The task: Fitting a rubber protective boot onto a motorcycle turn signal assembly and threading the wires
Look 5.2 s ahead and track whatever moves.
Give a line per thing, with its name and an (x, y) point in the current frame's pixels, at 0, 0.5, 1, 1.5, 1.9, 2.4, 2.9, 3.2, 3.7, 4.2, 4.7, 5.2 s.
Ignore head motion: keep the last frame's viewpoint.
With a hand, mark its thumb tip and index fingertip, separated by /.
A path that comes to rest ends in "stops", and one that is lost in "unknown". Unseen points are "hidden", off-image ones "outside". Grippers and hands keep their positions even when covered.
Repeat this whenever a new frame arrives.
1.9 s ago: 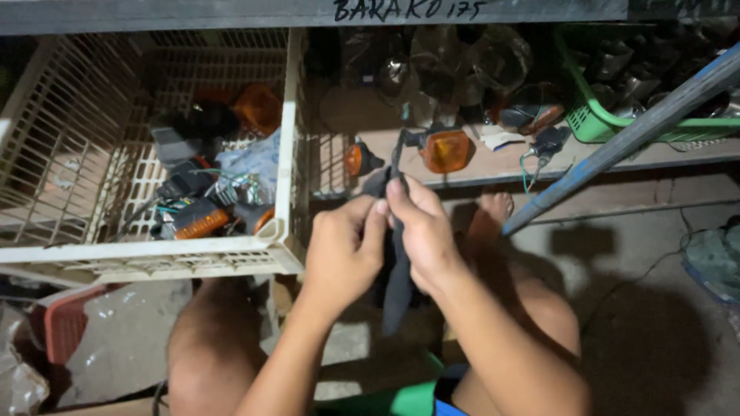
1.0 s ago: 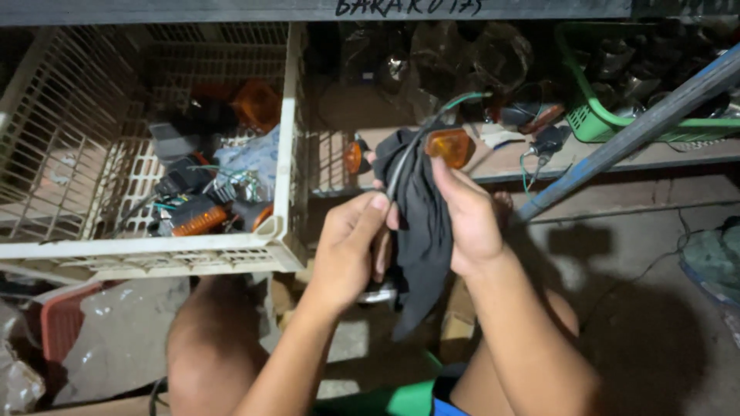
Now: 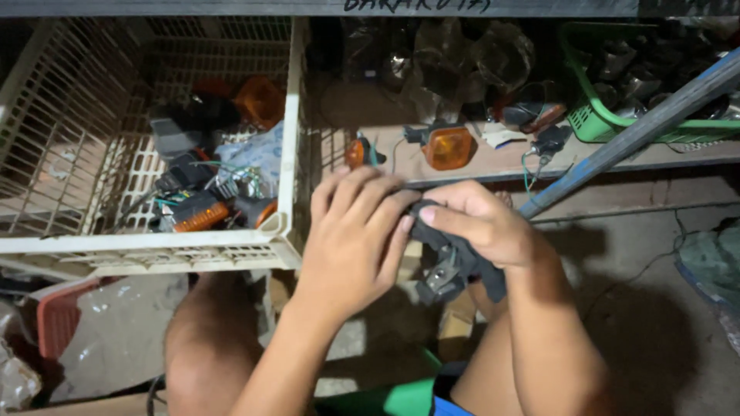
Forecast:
dark gray cloth: (460, 254) (463, 222) (384, 275) (390, 258) (375, 292) (393, 264) (385, 292) (399, 275) (415, 234) (402, 249) (434, 222) (402, 281)
clear-lens turn signal with gray stem and green wire: (441, 277) (398, 229) (375, 223) hidden hidden hidden hidden hidden (412, 152) (376, 191) (441, 139) (395, 184)
left hand: (411, 219)/(413, 189) (370, 193)/(373, 212) (365, 189)/(363, 202) (375, 199)/(368, 191) (376, 204)/(368, 199) (382, 207)/(376, 200) (397, 211)/(381, 233) (398, 209)/(387, 234) (398, 214)/(387, 249) (397, 209)/(382, 243) (412, 226)/(401, 244) (407, 214)/(395, 226)
right hand: (431, 216)/(431, 232) (470, 156)/(443, 156) (388, 191)/(371, 184) (399, 167)/(382, 175) (392, 207)/(370, 211) (407, 187)/(383, 192) (422, 177)/(405, 196) (420, 169)/(409, 185) (438, 156)/(417, 166) (409, 179)/(393, 183) (464, 149)/(439, 153) (410, 178)/(398, 181)

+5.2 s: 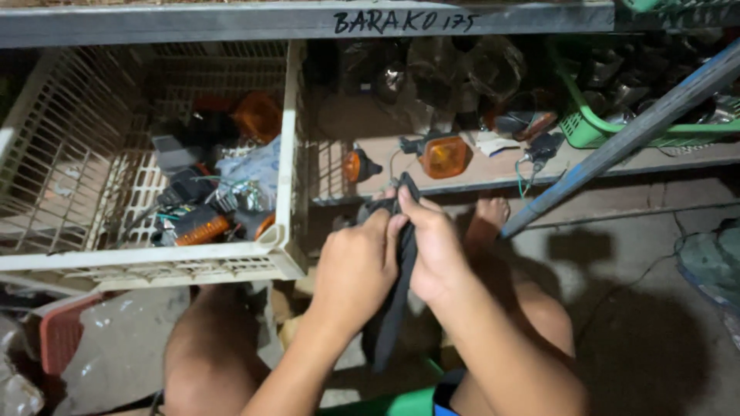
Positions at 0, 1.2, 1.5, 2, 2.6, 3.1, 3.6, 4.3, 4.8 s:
dark gray cloth: (397, 289) (399, 255) (396, 272) (397, 210) (389, 228) (403, 223) (392, 258) (390, 222) (408, 227)
clear-lens turn signal with gray stem and green wire: (387, 194) (383, 199) (399, 187) (425, 166) (432, 159) (438, 153) (378, 204) (366, 179) (383, 170)
left hand: (399, 223)/(389, 235) (382, 222)/(379, 224) (397, 227)/(389, 239) (405, 238)/(396, 253) (394, 230)/(382, 247) (390, 226)/(382, 244) (386, 216)/(378, 229) (421, 254)/(400, 276) (424, 264)/(406, 286)
right hand: (403, 187)/(391, 191) (400, 197)/(383, 192) (411, 186)/(395, 200) (435, 159)/(413, 164) (399, 186)/(386, 198) (422, 169)/(407, 174) (396, 192)/(384, 194) (419, 172)/(410, 181) (432, 172)/(428, 189)

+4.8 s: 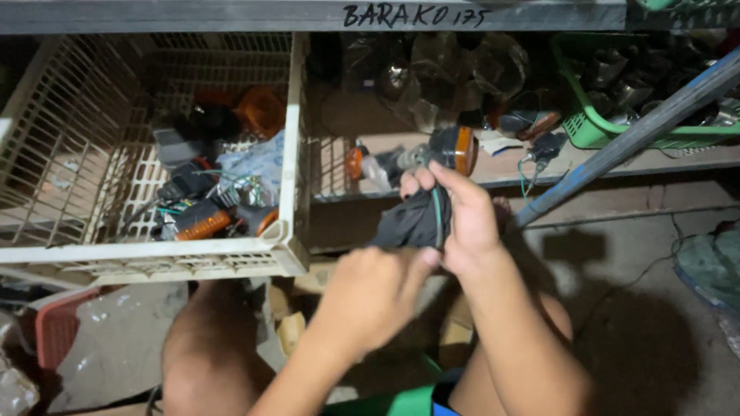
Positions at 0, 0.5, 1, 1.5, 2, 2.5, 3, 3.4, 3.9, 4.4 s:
dark gray cloth: (412, 224) (405, 260) (419, 218) (413, 234) (419, 244) (417, 298) (430, 290) (439, 293) (455, 264) (460, 248)
clear-lens turn signal with gray stem and green wire: (387, 165) (377, 174) (413, 158) (407, 172) (397, 243) (392, 276) (394, 241) (401, 256) (371, 278) (363, 294)
left hand: (428, 262)/(409, 283) (364, 191)/(338, 161) (429, 246)/(409, 248) (382, 211)/(393, 215) (359, 193)/(372, 195) (332, 182)/(335, 182) (377, 205)/(360, 208) (418, 233)/(417, 226) (400, 235)/(399, 236) (402, 227)/(405, 227)
right hand: (437, 169)/(433, 185) (423, 180)/(422, 202) (429, 163)/(412, 170) (423, 171)/(396, 164) (417, 185)/(412, 217) (383, 285)/(390, 291) (440, 225)/(453, 262) (450, 220)/(451, 257) (557, 166)/(532, 205) (576, 142)/(543, 170)

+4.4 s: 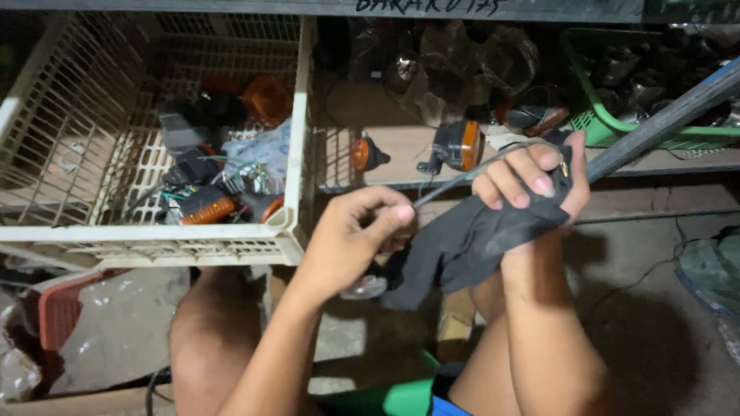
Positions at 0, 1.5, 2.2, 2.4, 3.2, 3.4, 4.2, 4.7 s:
dark gray cloth: (468, 240) (422, 249) (439, 223) (436, 229) (427, 243) (431, 249) (414, 255) (436, 244)
clear-lens turn signal with gray stem and green wire: (370, 283) (396, 231) (405, 217) (402, 216) (394, 214) (392, 215) (386, 212) (384, 206)
left hand: (411, 217)/(413, 218) (412, 216)/(393, 165) (424, 230)/(418, 199) (422, 225)/(417, 197) (414, 223)/(408, 197) (409, 223)/(402, 196) (396, 198)/(386, 166) (409, 211)/(394, 179)
right hand: (589, 137)/(555, 163) (421, 182)/(411, 194) (438, 175)/(433, 177) (442, 176)/(434, 185) (425, 180)/(420, 187) (414, 193)/(417, 191) (420, 175)/(410, 175) (427, 189)/(412, 171)

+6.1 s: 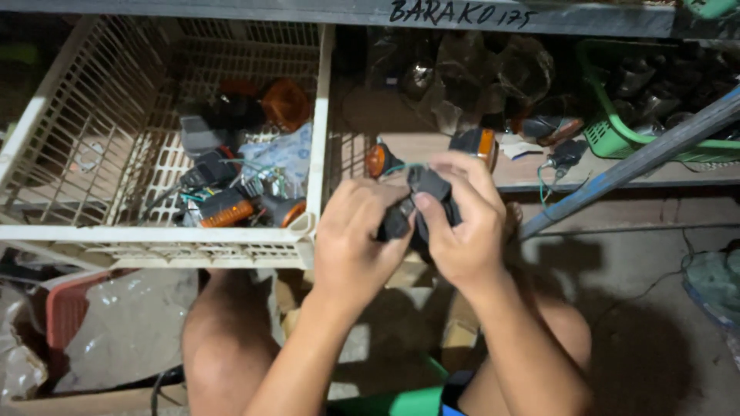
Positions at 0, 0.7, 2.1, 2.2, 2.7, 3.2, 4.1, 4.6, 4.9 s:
dark gray cloth: (432, 202) (460, 226) (459, 228) (452, 233) (425, 270) (424, 253) (431, 262) (429, 261) (431, 255)
clear-lens turn signal with gray stem and green wire: (397, 220) (407, 215) (388, 202) (381, 197) (396, 208) (403, 197) (404, 206) (397, 199) (407, 206)
left hand: (410, 209)/(412, 194) (416, 220)/(414, 197) (417, 207)/(403, 187) (416, 202)/(400, 180) (426, 203)/(412, 189) (412, 197)/(398, 168) (419, 206)/(412, 202) (409, 198)/(406, 192) (421, 210)/(412, 195)
right hand: (417, 188)/(422, 176) (490, 165)/(468, 151) (496, 147)/(476, 186) (484, 162)/(467, 166) (441, 179)/(421, 186) (448, 172)/(427, 157) (421, 172)/(420, 193) (415, 177)/(400, 169) (424, 172)/(419, 193)

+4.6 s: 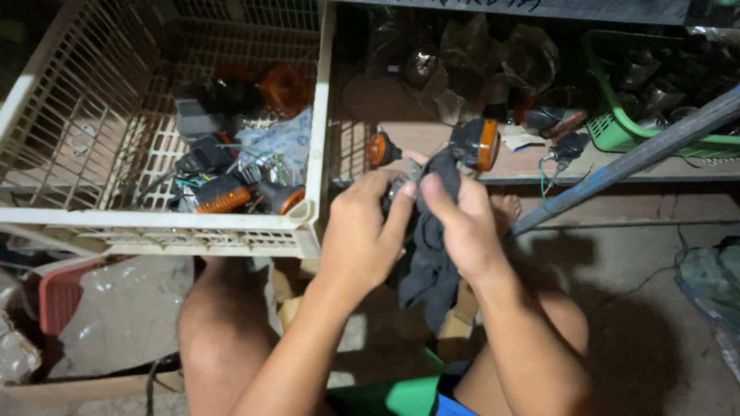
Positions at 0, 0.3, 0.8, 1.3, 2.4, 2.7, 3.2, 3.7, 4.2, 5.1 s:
dark gray cloth: (430, 254) (432, 248) (435, 247) (437, 251) (438, 265) (443, 259) (441, 246) (437, 254) (436, 262) (440, 237)
clear-lens turn signal with gray stem and green wire: (399, 191) (409, 198) (398, 195) (401, 209) (400, 244) (404, 251) (385, 211) (385, 200) (392, 206) (399, 213)
left hand: (411, 189)/(407, 184) (423, 203)/(414, 187) (406, 190)/(406, 183) (402, 196)/(410, 201) (405, 193)/(414, 197) (414, 196)/(426, 200) (420, 231)/(415, 191) (428, 212)/(402, 171) (436, 214)/(400, 172) (399, 191)/(401, 179)
right hand: (418, 168)/(402, 160) (427, 164)/(421, 185) (419, 148)/(406, 160) (418, 174)/(419, 202) (428, 191)/(423, 201) (440, 199)/(420, 188) (427, 185)/(421, 178) (423, 179)/(419, 185) (427, 177)/(422, 179) (424, 186)/(425, 171)

